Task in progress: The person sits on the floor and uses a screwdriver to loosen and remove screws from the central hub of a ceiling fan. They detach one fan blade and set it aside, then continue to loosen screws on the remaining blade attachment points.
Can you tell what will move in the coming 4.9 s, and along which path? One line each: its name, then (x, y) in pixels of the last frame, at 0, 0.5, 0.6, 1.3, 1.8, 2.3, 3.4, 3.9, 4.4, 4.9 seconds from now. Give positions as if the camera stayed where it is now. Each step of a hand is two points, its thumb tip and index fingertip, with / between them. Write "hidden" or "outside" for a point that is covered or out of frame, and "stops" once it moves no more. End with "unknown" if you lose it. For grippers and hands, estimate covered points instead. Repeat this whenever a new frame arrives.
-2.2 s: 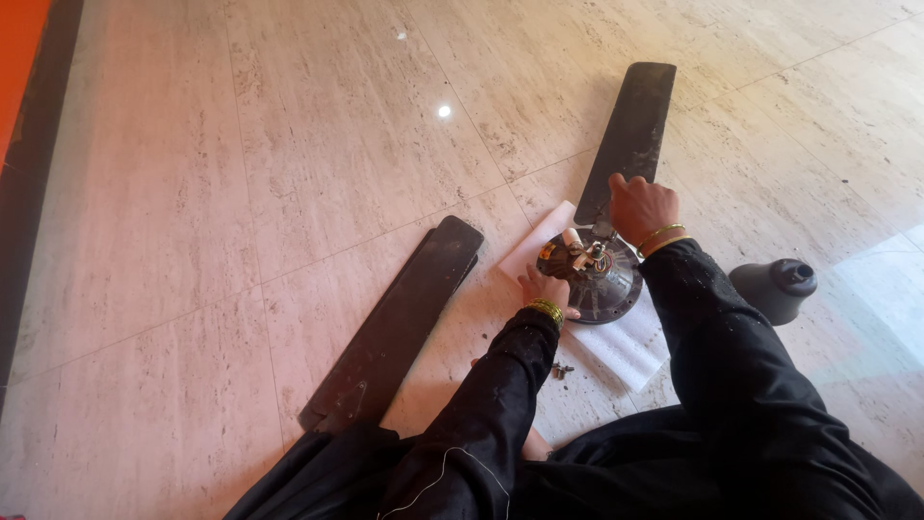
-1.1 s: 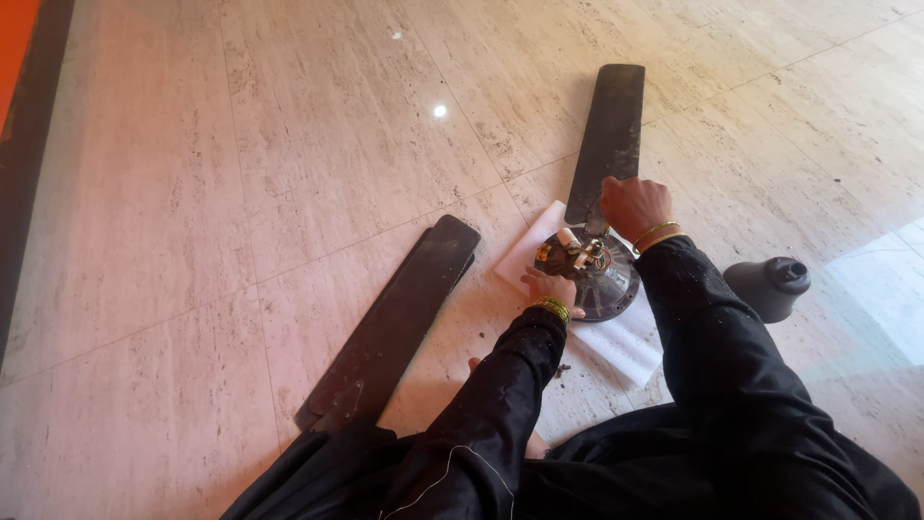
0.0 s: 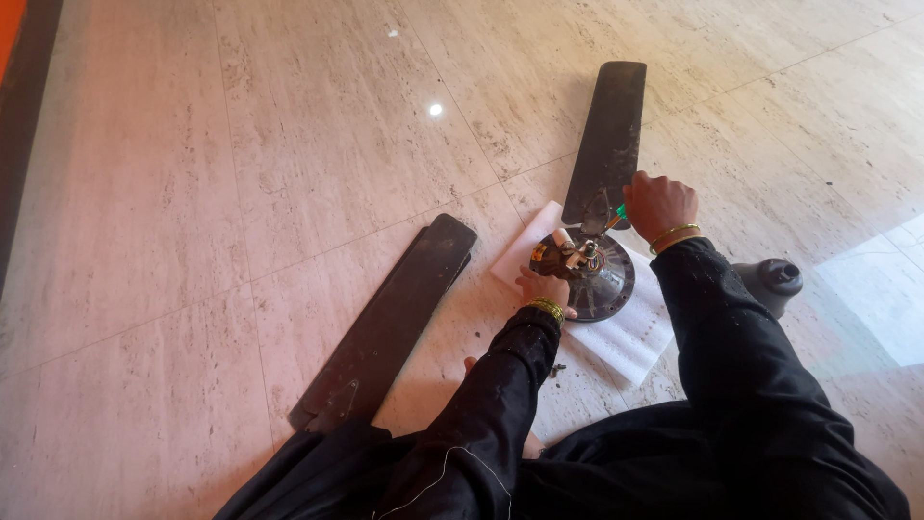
green-handled screwdriver: (619, 215) (611, 219) (610, 219) (631, 232) (650, 227) (642, 233) (602, 211) stops
right hand: (626, 189)/(642, 195) (613, 189)/(630, 186) (609, 189)/(623, 186) (644, 229)/(645, 228) (674, 220)/(672, 220) (662, 225)/(661, 224) (603, 186)/(606, 190) (592, 185)/(599, 175) (608, 174)/(631, 176) (608, 200)/(607, 191)

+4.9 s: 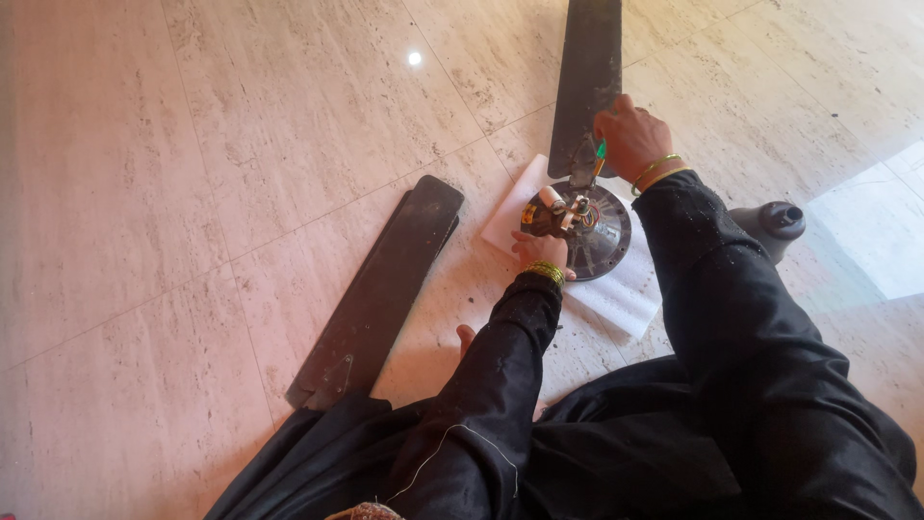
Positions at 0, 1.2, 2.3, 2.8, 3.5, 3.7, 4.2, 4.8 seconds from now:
green-handled screwdriver: (601, 152) (611, 148) (617, 151) (620, 150) (612, 150) (613, 146) (606, 154) (609, 153)
right hand: (604, 147)/(602, 137) (614, 124)/(626, 116) (628, 125)/(638, 121) (633, 127)/(642, 116) (625, 125)/(629, 120) (630, 119)/(626, 104) (605, 129)/(612, 122) (613, 126)/(622, 121)

